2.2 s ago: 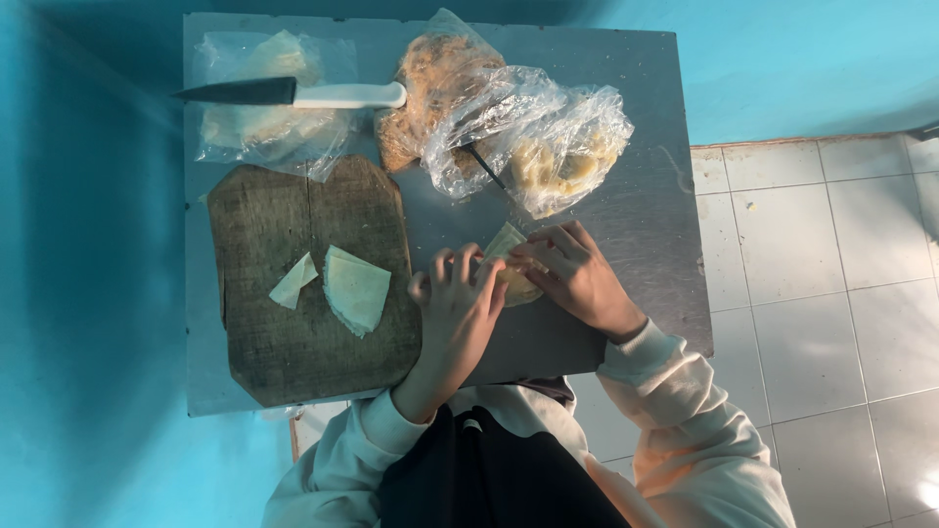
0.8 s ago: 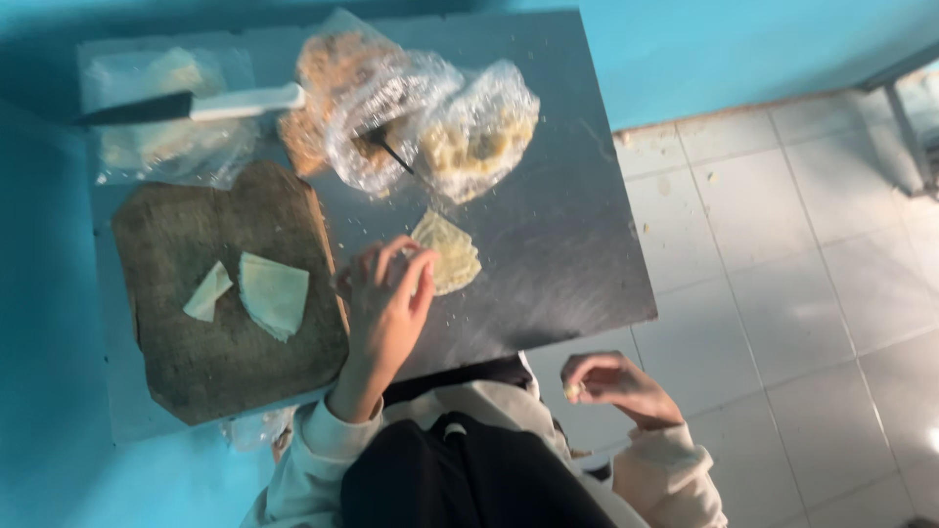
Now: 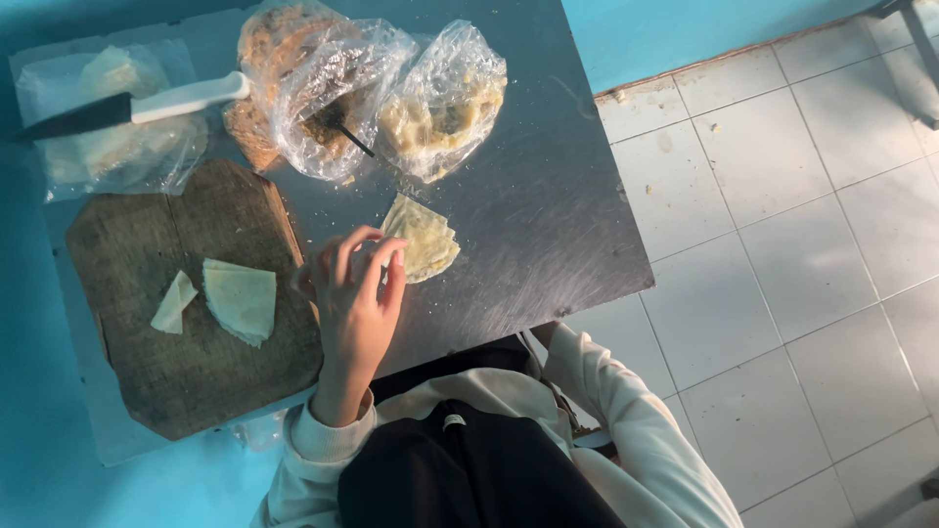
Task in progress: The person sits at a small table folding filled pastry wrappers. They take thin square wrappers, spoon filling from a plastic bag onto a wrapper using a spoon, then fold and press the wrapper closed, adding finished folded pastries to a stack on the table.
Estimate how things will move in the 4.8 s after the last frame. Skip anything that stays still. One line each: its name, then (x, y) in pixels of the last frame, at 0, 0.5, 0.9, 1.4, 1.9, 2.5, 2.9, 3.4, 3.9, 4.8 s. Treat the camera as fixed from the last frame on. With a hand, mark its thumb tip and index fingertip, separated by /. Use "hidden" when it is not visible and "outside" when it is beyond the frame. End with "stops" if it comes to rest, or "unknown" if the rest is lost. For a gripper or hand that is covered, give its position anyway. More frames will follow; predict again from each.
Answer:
small black spoon: (351, 136) (351, 136) (351, 136) (351, 136) (351, 136) (353, 111) (350, 110) (370, 114) (371, 108) (374, 95)
left hand: (398, 257)/(401, 243) (399, 266)/(401, 249) (397, 277)/(393, 256) (409, 283)/(393, 274) (428, 286)/(410, 255) (419, 279)/(412, 256) (429, 282)/(416, 260) (438, 289)/(425, 254) (449, 296)/(439, 264) (426, 295)/(415, 261)
right hand: (497, 244)/(486, 226) (498, 255)/(484, 246) (564, 361)/(549, 354) (459, 267)/(450, 251) (450, 258)/(439, 239) (370, 123)/(382, 100) (371, 126)/(378, 101) (393, 132)/(406, 122) (365, 103)/(356, 83) (358, 102)/(355, 86)

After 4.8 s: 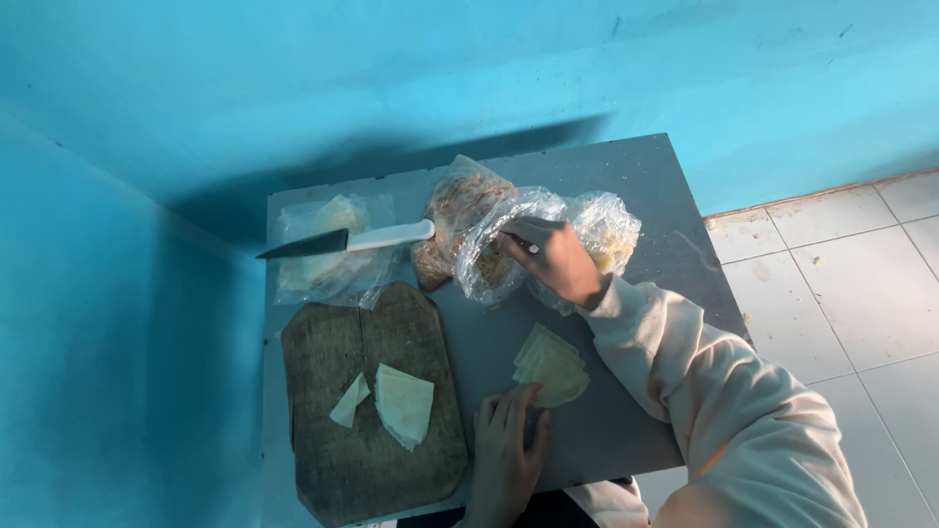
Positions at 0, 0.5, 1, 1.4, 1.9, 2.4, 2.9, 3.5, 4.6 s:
small black spoon: (524, 243) (530, 247) (550, 272) (593, 369) (583, 385) (590, 385) (568, 314) (516, 262) (583, 341)
right hand: (504, 243)/(503, 230) (507, 241)/(504, 229) (589, 265)/(577, 263) (641, 361)/(622, 362) (628, 402)/(619, 392) (635, 406)/(627, 394) (611, 337)/(606, 322) (538, 267)/(533, 252) (637, 328)/(620, 330)

